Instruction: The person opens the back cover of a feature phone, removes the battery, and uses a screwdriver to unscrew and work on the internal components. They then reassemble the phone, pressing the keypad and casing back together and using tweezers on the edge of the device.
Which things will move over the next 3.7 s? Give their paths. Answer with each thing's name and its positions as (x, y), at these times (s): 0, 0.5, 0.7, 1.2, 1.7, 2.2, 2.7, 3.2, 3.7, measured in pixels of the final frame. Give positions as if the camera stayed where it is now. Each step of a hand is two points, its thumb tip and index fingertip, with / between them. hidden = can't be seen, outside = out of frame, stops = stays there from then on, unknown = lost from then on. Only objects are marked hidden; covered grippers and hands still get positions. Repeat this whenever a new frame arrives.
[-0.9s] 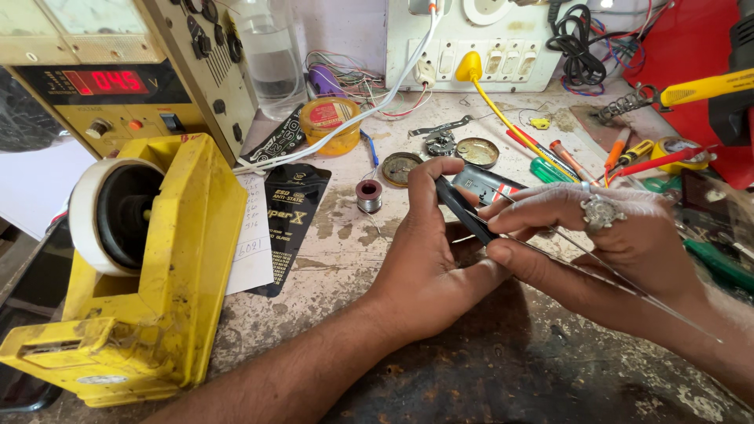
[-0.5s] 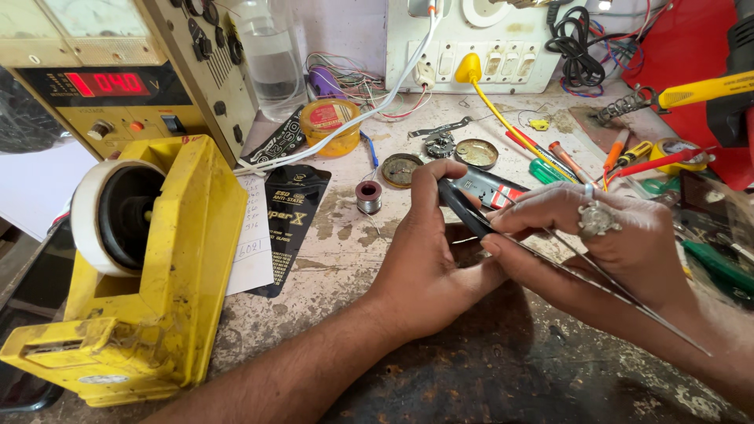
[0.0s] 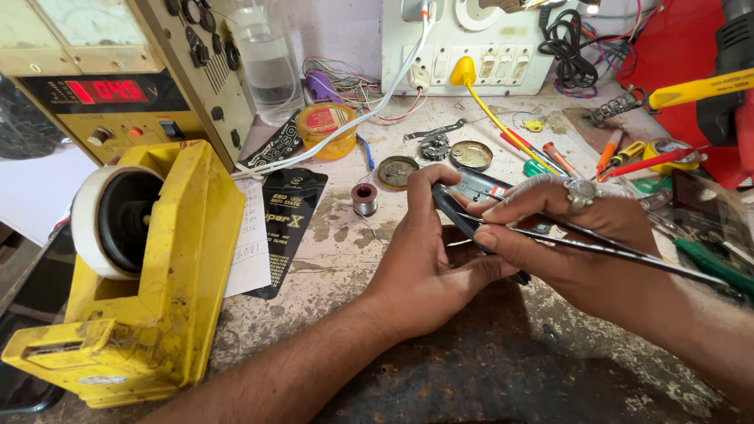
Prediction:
black feature phone: (467, 221) (457, 214) (453, 212) (453, 201) (460, 203) (453, 200) (457, 201) (464, 202) (482, 209)
long metal tweezers: (598, 246) (568, 297) (552, 304) (525, 307) (589, 294) (543, 317) (564, 308) (613, 285) (588, 262)
left hand: (509, 268)/(460, 182) (498, 261)/(448, 172) (498, 260)/(450, 175) (496, 256)/(435, 148) (510, 261)/(454, 167) (495, 248)/(443, 166) (493, 249)/(449, 165) (478, 235)/(461, 152) (488, 255)/(468, 128)
right hand: (486, 246)/(497, 256) (472, 255)/(480, 227) (470, 261)/(480, 234) (477, 259)/(479, 234) (483, 245)/(493, 218) (482, 252)/(492, 233) (480, 263)/(493, 231) (519, 216)/(528, 176) (489, 269)/(491, 172)

